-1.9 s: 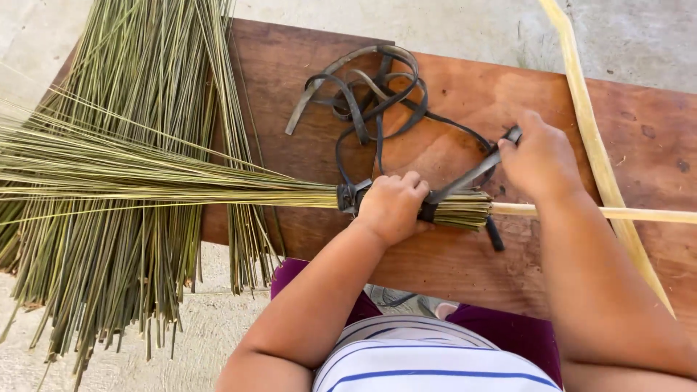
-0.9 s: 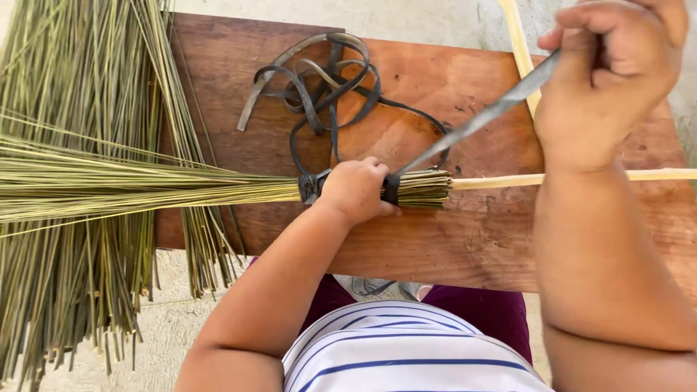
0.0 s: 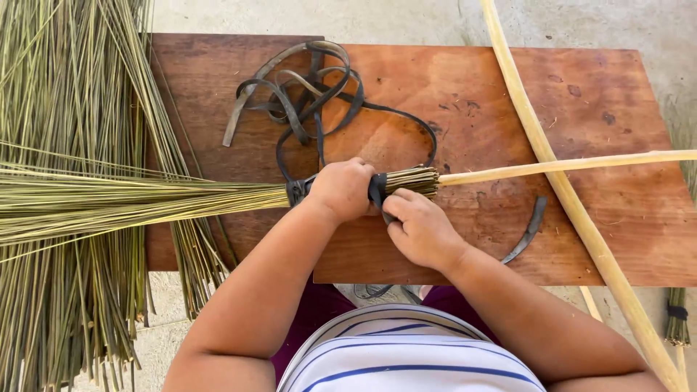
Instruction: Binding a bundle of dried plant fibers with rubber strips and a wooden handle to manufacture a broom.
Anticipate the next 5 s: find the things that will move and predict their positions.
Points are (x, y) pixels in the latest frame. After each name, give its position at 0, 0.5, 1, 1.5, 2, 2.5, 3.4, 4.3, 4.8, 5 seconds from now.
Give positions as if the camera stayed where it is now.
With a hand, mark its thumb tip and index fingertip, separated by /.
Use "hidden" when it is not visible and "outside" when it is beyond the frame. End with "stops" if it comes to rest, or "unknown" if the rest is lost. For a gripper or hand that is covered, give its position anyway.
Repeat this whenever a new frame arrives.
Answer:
fiber broom with wooden handle: (272, 196) (268, 186) (271, 185) (268, 194) (274, 190) (254, 191) (265, 238) (269, 202) (255, 200) (242, 205)
black rubber strip: (379, 194) (374, 193) (378, 189) (390, 181) (386, 174) (391, 174) (380, 202) (380, 185) (369, 184) (368, 179)
black rubber strip: (297, 192) (292, 183) (290, 180) (287, 181) (282, 181) (277, 181) (287, 229) hidden hidden hidden
left hand: (374, 202)/(369, 179) (354, 205)/(368, 169) (351, 179)/(345, 171) (378, 201)/(362, 175) (397, 206)/(356, 182) (373, 195)/(352, 165) (379, 245)/(354, 212) (370, 208)/(343, 189) (357, 202)/(339, 181) (363, 208)/(348, 189)
right hand: (392, 221)/(389, 214) (395, 228)/(387, 228) (388, 232)/(384, 227) (402, 236)/(399, 228) (390, 200)/(390, 190) (394, 121)/(390, 112) (397, 56)/(378, 54) (412, 272)/(410, 279) (379, 241)/(374, 242) (369, 230)/(365, 232)

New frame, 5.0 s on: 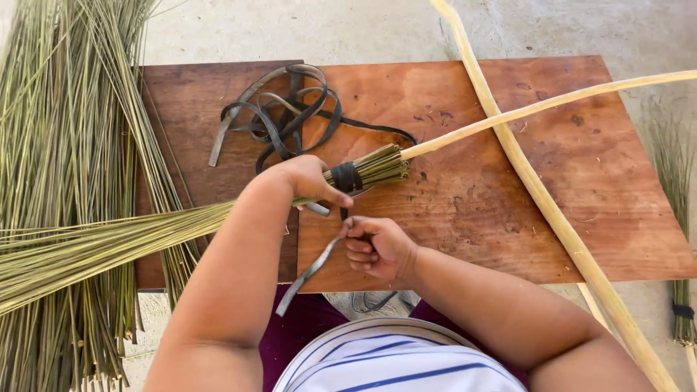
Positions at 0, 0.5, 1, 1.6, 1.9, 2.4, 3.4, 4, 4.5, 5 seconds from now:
fiber broom with wooden handle: (227, 216) (242, 207) (244, 223) (253, 225) (262, 242) (266, 250) (247, 213) (234, 206) (249, 210) (250, 224)
black rubber strip: (346, 183) (344, 180) (359, 190) (378, 202) (371, 210) (367, 211) (348, 181) (353, 173) (354, 178) (363, 194)
black rubber strip: hidden hidden (263, 213) (275, 217) (283, 234) (289, 242) hidden hidden hidden (270, 214)
left hand: (343, 211)/(330, 194) (347, 209)/(317, 185) (358, 218)/(329, 190) (361, 223)/(339, 198) (370, 247)/(343, 216) (363, 242)/(343, 217) (331, 191)/(324, 190) (355, 202)/(333, 183) (360, 205)/(331, 183) (358, 223)/(329, 196)
right hand: (351, 232)/(346, 234) (348, 252)/(339, 245) (312, 180)/(317, 194) (319, 183)/(306, 182) (351, 110)/(338, 98) (363, 15)/(347, 9) (367, 261)/(367, 264) (369, 225)/(361, 224) (405, 235)/(395, 206) (308, 148)/(321, 158)

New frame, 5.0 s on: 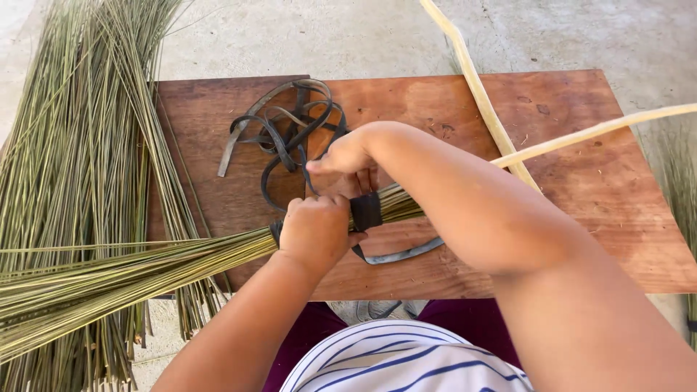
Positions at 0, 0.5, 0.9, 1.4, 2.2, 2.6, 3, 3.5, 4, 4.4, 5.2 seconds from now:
fiber broom with wooden handle: (257, 242) (261, 243) (262, 249) (260, 265) (259, 226) (251, 225) (257, 214) (268, 217) (265, 214) (257, 215) (255, 207)
black rubber strip: (366, 212) (380, 218) (376, 226) (356, 234) (348, 203) (358, 200) stops
black rubber strip: (277, 232) (282, 234) (283, 240) (279, 259) (278, 217) (267, 218) (274, 209) (285, 211) hidden hidden hidden
left hand: (361, 241)/(334, 215) (369, 238)/(345, 218) (368, 261)/(345, 226) (363, 242)/(330, 249) (348, 187)/(330, 204) (340, 188)/(328, 199) (344, 183)/(328, 200) (367, 226)/(335, 199) (345, 229)/(336, 207) (370, 212)/(335, 205) (343, 232)/(335, 203)
right hand: (314, 169)/(326, 177) (329, 212)/(338, 222) (329, 193)/(309, 191) (336, 112)/(321, 113) (394, 253)/(380, 243) (378, 217)/(371, 216) (376, 212)/(367, 221) (369, 187)/(371, 196) (367, 251)/(366, 242) (367, 238)/(366, 226) (385, 198)/(379, 204)

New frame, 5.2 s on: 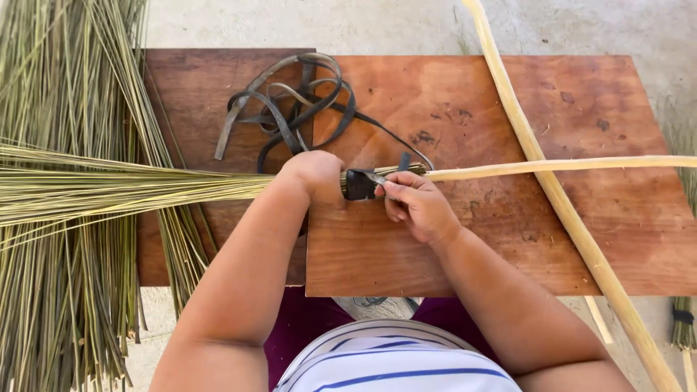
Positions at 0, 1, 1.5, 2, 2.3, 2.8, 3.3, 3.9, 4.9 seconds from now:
fiber broom with wooden handle: (253, 186) (266, 183) (270, 178) (266, 181) (260, 184) (261, 161) (261, 179) (261, 171) (257, 164)
black rubber strip: (359, 184) (365, 182) (368, 179) (366, 173) (361, 168) (363, 151) (368, 162) (366, 151) (364, 159)
black rubber strip: hidden (285, 181) (289, 173) hidden hidden hidden (281, 171) hidden (274, 154)
left hand: (345, 216)/(337, 185) (369, 211)/(340, 173) (367, 183)/(344, 164) (362, 206)/(336, 174) (378, 181)/(331, 186) (384, 168)/(331, 165) (386, 182)/(336, 164) (385, 164)/(338, 166) (393, 162)/(335, 167)
right hand: (391, 182)/(384, 188) (390, 185)/(387, 174) (353, 253)/(346, 250) (381, 202)/(378, 204) (380, 199)/(377, 202) (451, 207)/(447, 192) (373, 120)/(364, 119) (368, 175)/(364, 183) (365, 201)/(361, 215)

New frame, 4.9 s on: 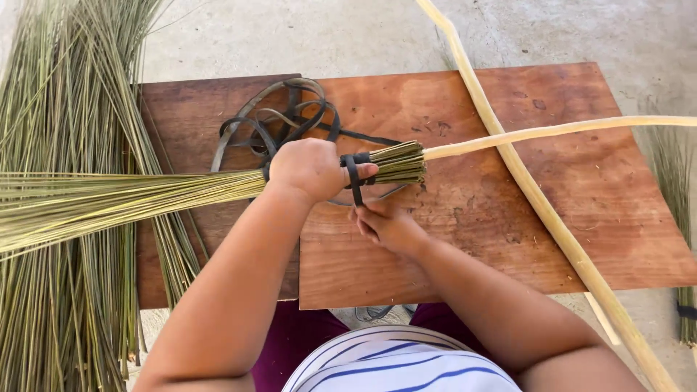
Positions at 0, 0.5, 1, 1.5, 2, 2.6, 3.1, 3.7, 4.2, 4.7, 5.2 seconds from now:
fiber broom with wooden handle: (251, 183) (249, 212) (248, 202) (251, 199) (248, 203) (255, 205) (251, 196) (250, 192) (243, 201) (245, 202) (248, 198)
black rubber strip: (355, 172) (358, 192) (352, 188) (353, 182) (345, 172) (346, 173) (348, 187) (333, 187) (347, 191) (347, 183) (344, 188)
black rubber strip: (267, 172) (266, 203) (268, 192) (273, 187) (269, 191) (275, 196) (271, 192) (269, 189) hidden hidden hidden
left hand: (380, 174)/(326, 182) (380, 204)/(333, 198) (371, 205)/(346, 176) (367, 199)/(352, 172) (360, 187)/(341, 168) (358, 192)/(343, 175) (345, 182)/(344, 173) (337, 176)/(337, 170) (353, 177)/(362, 165) (352, 174)/(359, 164) (344, 173)/(357, 167)
right hand: (359, 213)/(355, 227) (360, 173)/(361, 161) (341, 167)/(338, 149) (350, 165)/(349, 139) (369, 172)/(376, 156) (339, 152)/(348, 152) (358, 170)/(357, 167) (333, 217)/(336, 210) (345, 200)/(360, 191) (331, 191)/(349, 182) (352, 178)/(355, 177)

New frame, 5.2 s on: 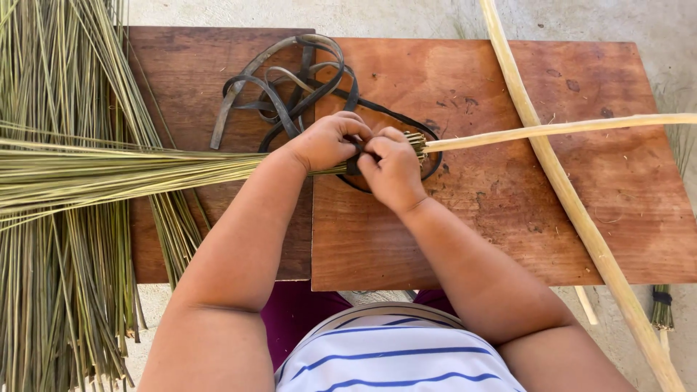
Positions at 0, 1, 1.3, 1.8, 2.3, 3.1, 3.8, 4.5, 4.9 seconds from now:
fiber broom with wooden handle: (251, 166) (257, 162) (245, 162) (311, 157) (266, 164) (273, 167) (273, 161) (230, 150) (224, 137)
black rubber strip: (354, 161) (358, 155) (358, 154) (354, 157) (351, 167) (363, 164) (356, 157) (348, 142) (350, 135)
black rubber strip: hidden hidden hidden (289, 158) (286, 162) (297, 164) (294, 161) (262, 147) (260, 133)
left hand: (355, 146)/(369, 140) (357, 159)/(364, 143) (343, 152)/(364, 132) (290, 171)/(280, 144) (292, 179)/(277, 146) (302, 179)/(284, 146) (302, 201)/(287, 138) (213, 137)/(244, 109) (191, 127)/(246, 108)
right hand: (364, 152)/(368, 150) (369, 153)/(377, 153) (374, 148)/(382, 150) (351, 155)/(363, 151) (300, 149)/(302, 145) (343, 138)/(349, 135) (352, 182)/(351, 129) (350, 159)/(344, 116) (354, 158)/(344, 106)

